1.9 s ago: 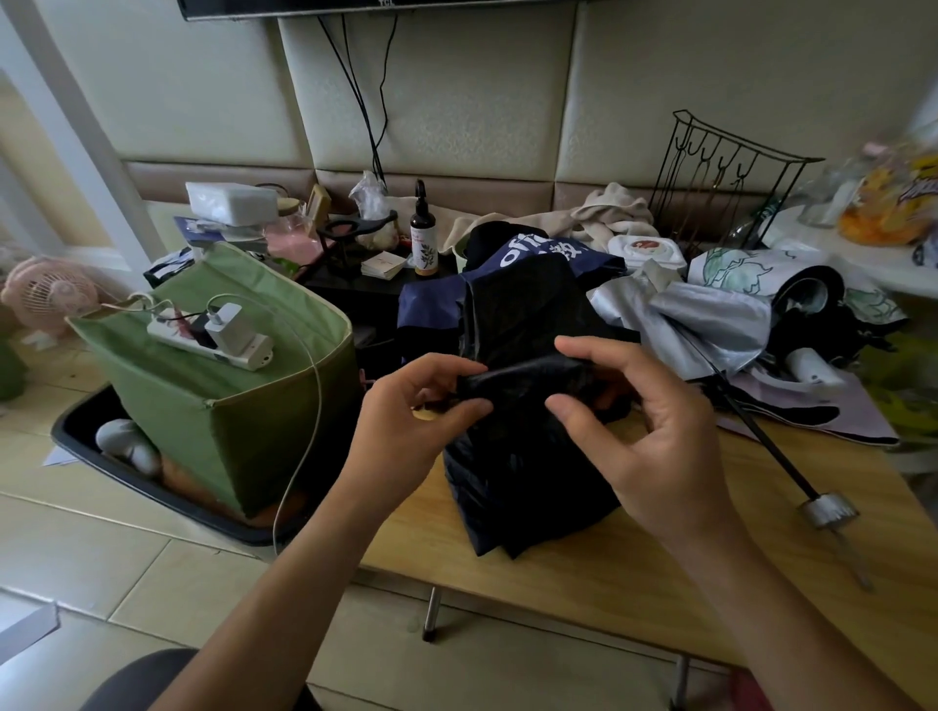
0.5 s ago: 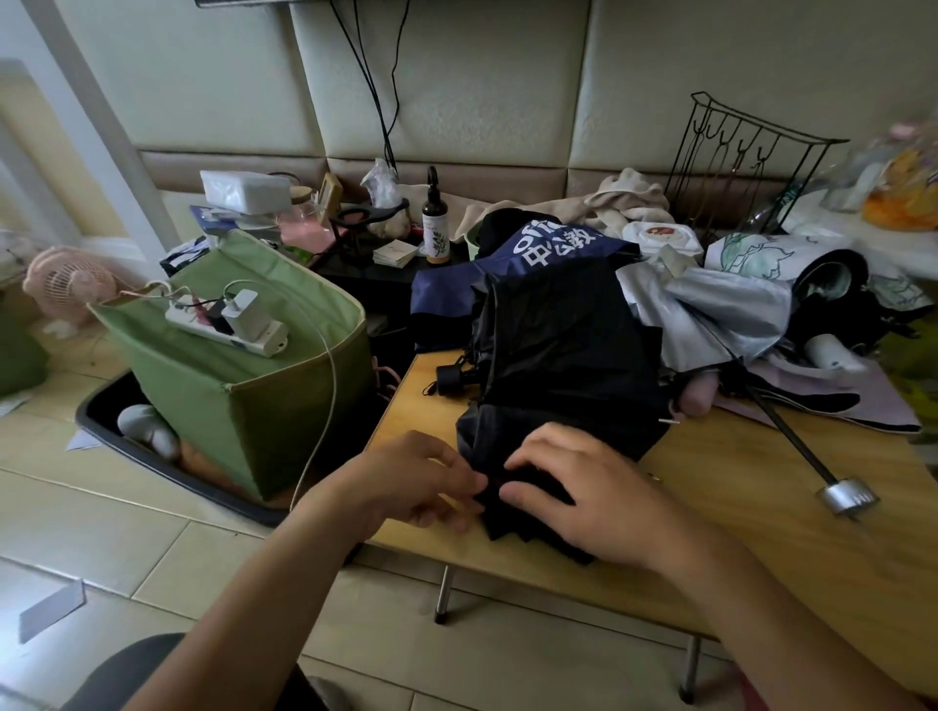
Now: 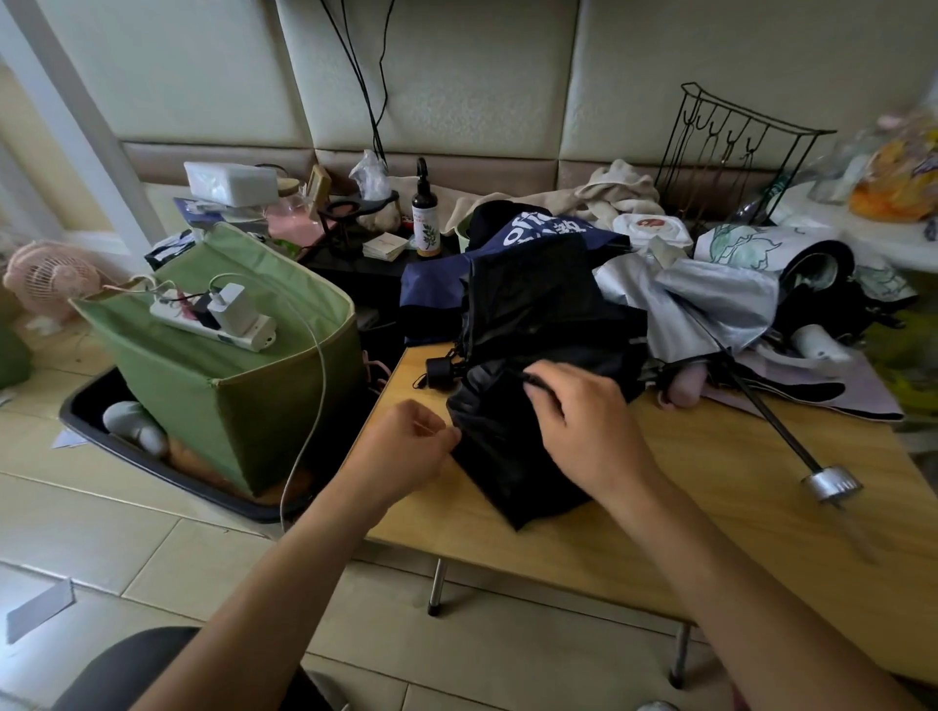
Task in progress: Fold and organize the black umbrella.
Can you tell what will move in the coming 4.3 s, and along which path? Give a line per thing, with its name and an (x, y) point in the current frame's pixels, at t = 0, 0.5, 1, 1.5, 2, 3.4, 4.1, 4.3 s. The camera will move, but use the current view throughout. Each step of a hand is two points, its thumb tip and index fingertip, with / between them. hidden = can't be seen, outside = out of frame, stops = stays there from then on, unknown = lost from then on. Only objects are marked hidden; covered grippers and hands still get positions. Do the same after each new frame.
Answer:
left hand: (457, 425)/(448, 427) (463, 411)/(458, 417) (475, 380)/(471, 387) (465, 404)/(464, 372) (471, 389)/(466, 396) (481, 399)/(475, 407) (468, 410)/(456, 380) (469, 397)/(469, 363)
right hand: (529, 380)/(523, 383) (530, 330)/(528, 314) (484, 408)/(483, 397) (529, 388)/(520, 369) (537, 355)/(541, 351) (539, 361)/(544, 367) (539, 382)/(527, 370) (480, 426)/(514, 412)

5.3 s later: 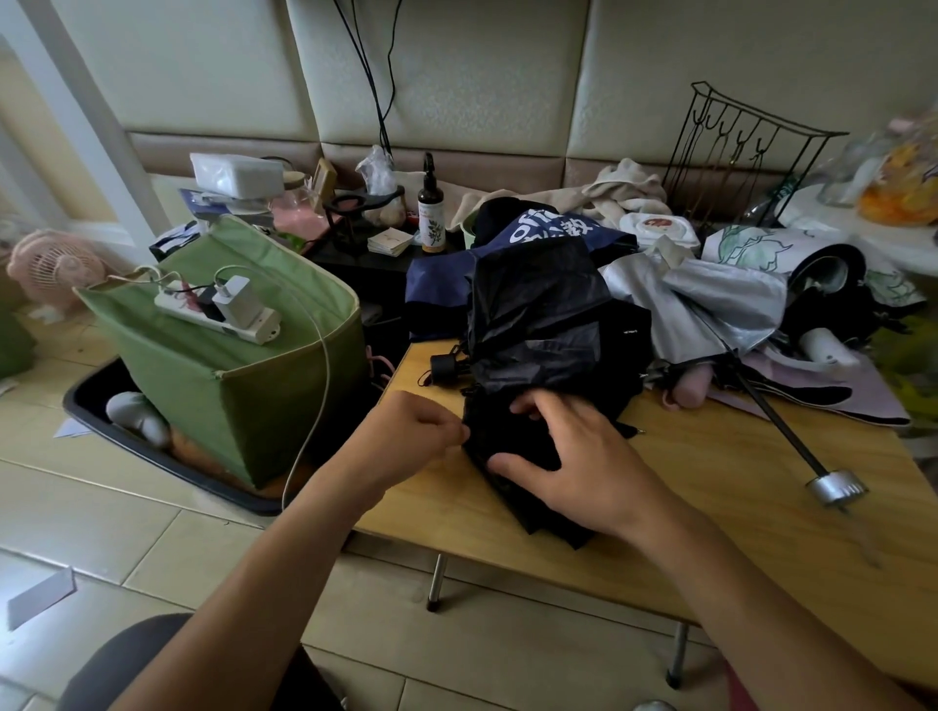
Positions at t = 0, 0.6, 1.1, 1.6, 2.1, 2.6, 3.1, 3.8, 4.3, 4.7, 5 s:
left hand: (464, 429)/(469, 440) (484, 438)/(480, 367) (466, 439)/(480, 347) (462, 462)/(491, 436) (458, 442)/(462, 431) (471, 458)/(497, 440) (484, 425)/(498, 409) (503, 437)/(506, 412) (528, 457)/(521, 447) (531, 470)/(517, 480) (534, 465)/(507, 489)
right hand: (490, 458)/(509, 412) (521, 451)/(522, 439) (535, 473)/(546, 460) (535, 523)/(572, 516) (533, 486)/(551, 452) (532, 497)/(539, 464) (574, 425)/(569, 424) (644, 378)/(629, 392) (576, 406)/(568, 415) (582, 395)/(566, 408) (568, 389)/(566, 380)

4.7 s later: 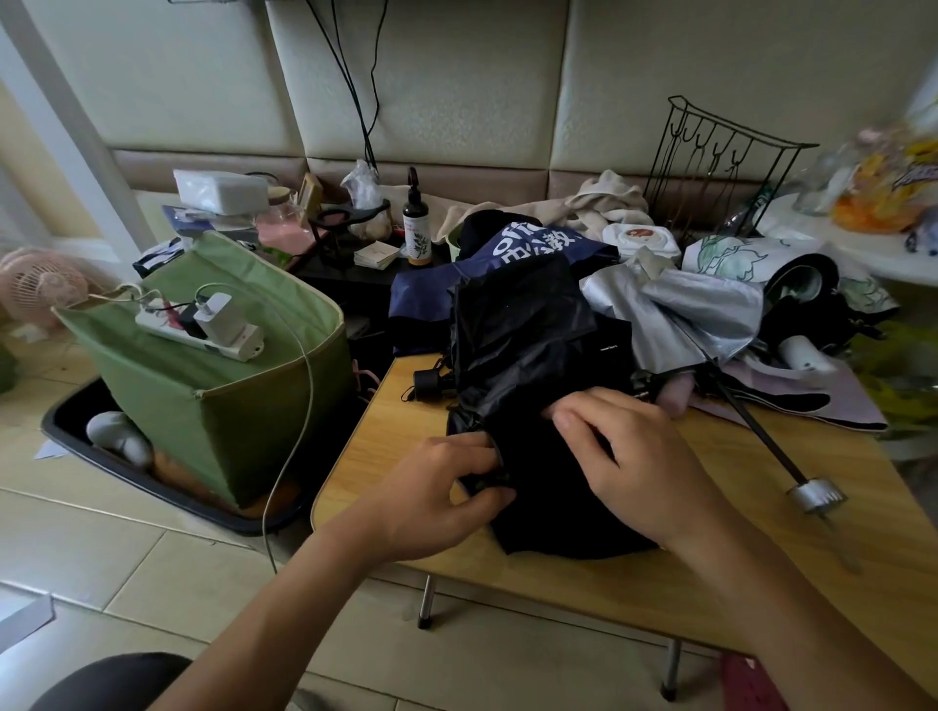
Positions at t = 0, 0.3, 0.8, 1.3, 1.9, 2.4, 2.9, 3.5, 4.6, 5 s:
black folding umbrella: (531, 399) (534, 399) (524, 394) (517, 394) (522, 396) (524, 397) (521, 389) (523, 380) (539, 387) (536, 380)
left hand: (511, 486)/(498, 496) (514, 481)/(488, 506) (522, 493)/(527, 486) (501, 466)/(518, 476) (488, 489)/(476, 507) (455, 459)/(470, 428) (472, 442)/(471, 433) (479, 421)/(468, 409) (446, 413)/(457, 417) (447, 422)/(450, 389)
right hand: (561, 409)/(546, 422) (550, 402)/(548, 393) (520, 373)/(538, 369) (520, 373)/(536, 373) (515, 388)/(537, 391) (521, 366)/(514, 364) (538, 333)/(526, 327) (505, 361)/(511, 358) (398, 512)/(415, 516) (506, 470)/(501, 414)

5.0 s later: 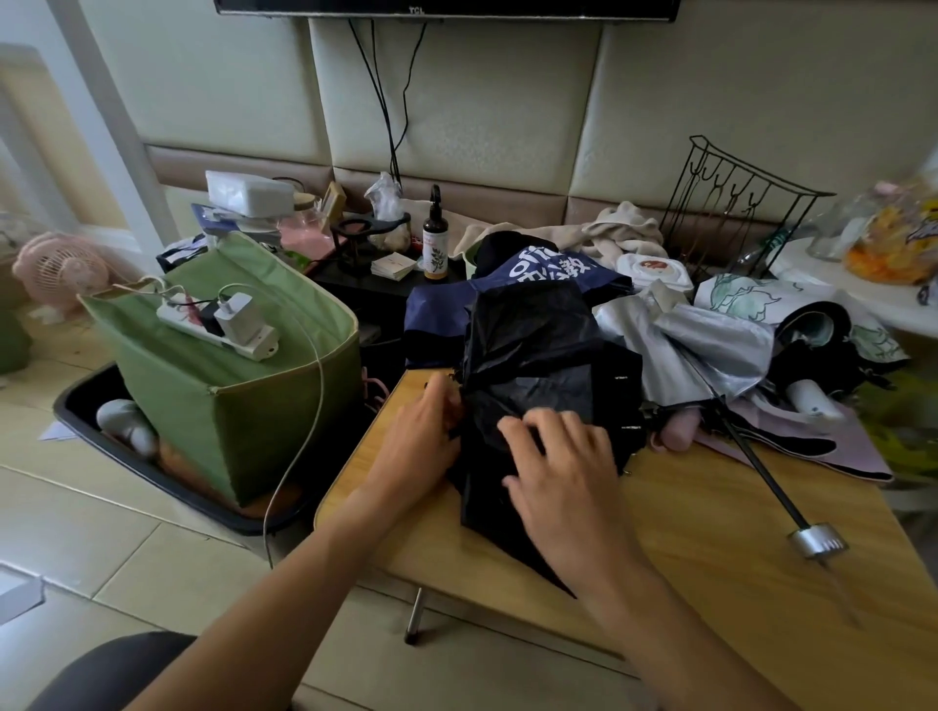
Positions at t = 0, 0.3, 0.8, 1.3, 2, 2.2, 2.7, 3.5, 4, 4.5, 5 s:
black folding umbrella: (545, 403) (544, 419) (543, 414) (548, 414) (525, 412) (527, 411) (523, 414) (527, 409) (529, 417) (530, 412) (532, 406)
left hand: (454, 437)/(460, 406) (457, 432)/(478, 413) (447, 433)/(467, 426) (457, 432)/(468, 411) (468, 445)/(455, 451) (477, 442)/(459, 436) (498, 435)/(476, 458) (487, 440)/(475, 404) (487, 447)/(470, 437) (502, 442)/(495, 456) (484, 449)/(496, 464)
right hand: (509, 490)/(509, 434) (482, 519)/(499, 505) (438, 581)/(463, 486) (477, 544)/(466, 448) (556, 371)/(555, 353) (556, 364)/(560, 348) (539, 369)/(550, 352) (517, 421)/(517, 370) (517, 425)/(515, 375) (524, 408)/(520, 377) (524, 400)/(523, 371)

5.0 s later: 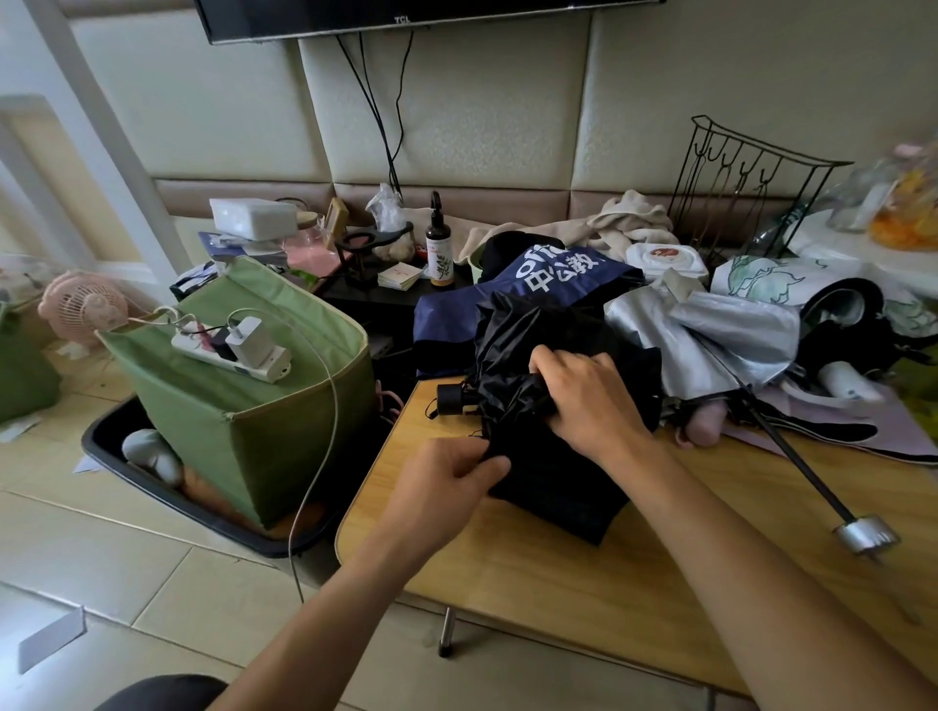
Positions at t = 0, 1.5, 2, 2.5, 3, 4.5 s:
black folding umbrella: (548, 410) (564, 424) (564, 417) (561, 427) (564, 427) (555, 423)
left hand: (502, 460)/(515, 474) (486, 456)/(485, 444) (517, 523)/(531, 461) (548, 528)/(527, 435) (523, 488)/(528, 434) (537, 511)/(524, 457)
right hand: (540, 404)/(536, 375) (560, 573)/(534, 512) (549, 483)/(546, 457) (563, 552)/(544, 463) (526, 573)/(541, 519) (576, 348)/(579, 303)

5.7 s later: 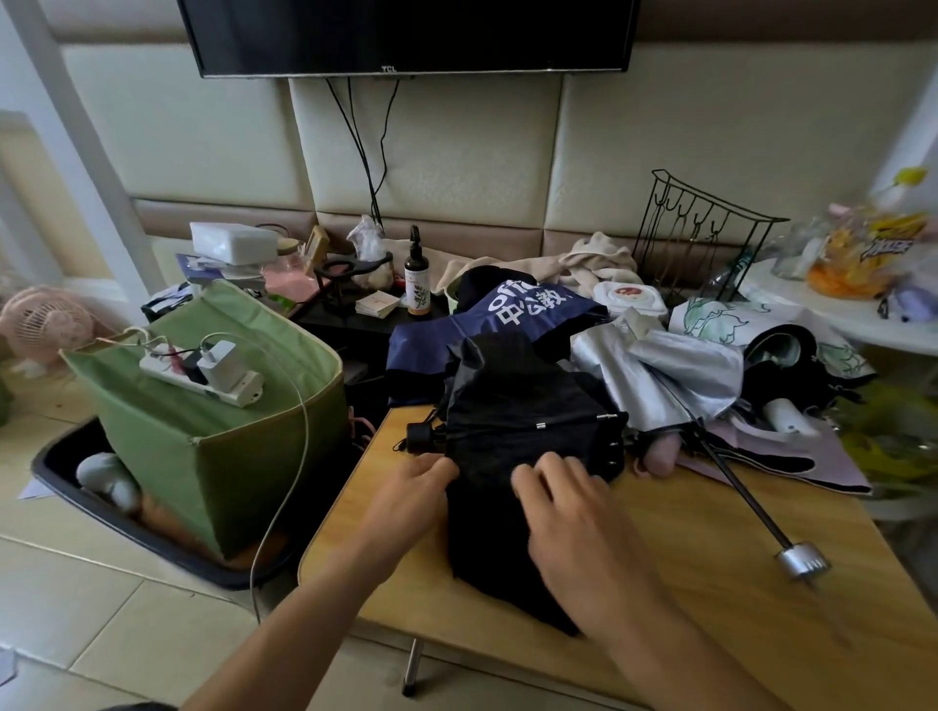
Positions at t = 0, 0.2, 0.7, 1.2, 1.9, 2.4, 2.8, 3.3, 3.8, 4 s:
left hand: (457, 466)/(475, 474) (459, 447)/(471, 462) (458, 479)/(450, 499) (467, 501)/(457, 517) (462, 489)/(467, 489) (479, 514)/(481, 520) (458, 514)/(459, 514) (463, 517)/(463, 531) (469, 518)/(465, 534) (465, 488)/(473, 494)
right hand: (546, 544)/(519, 495) (543, 544)/(525, 525) (526, 543)/(541, 529) (556, 535)/(556, 532) (566, 537)/(576, 538) (574, 536)/(582, 538) (593, 537)/(597, 536) (592, 561)/(593, 569) (592, 550)/(609, 531) (589, 559)/(615, 527)

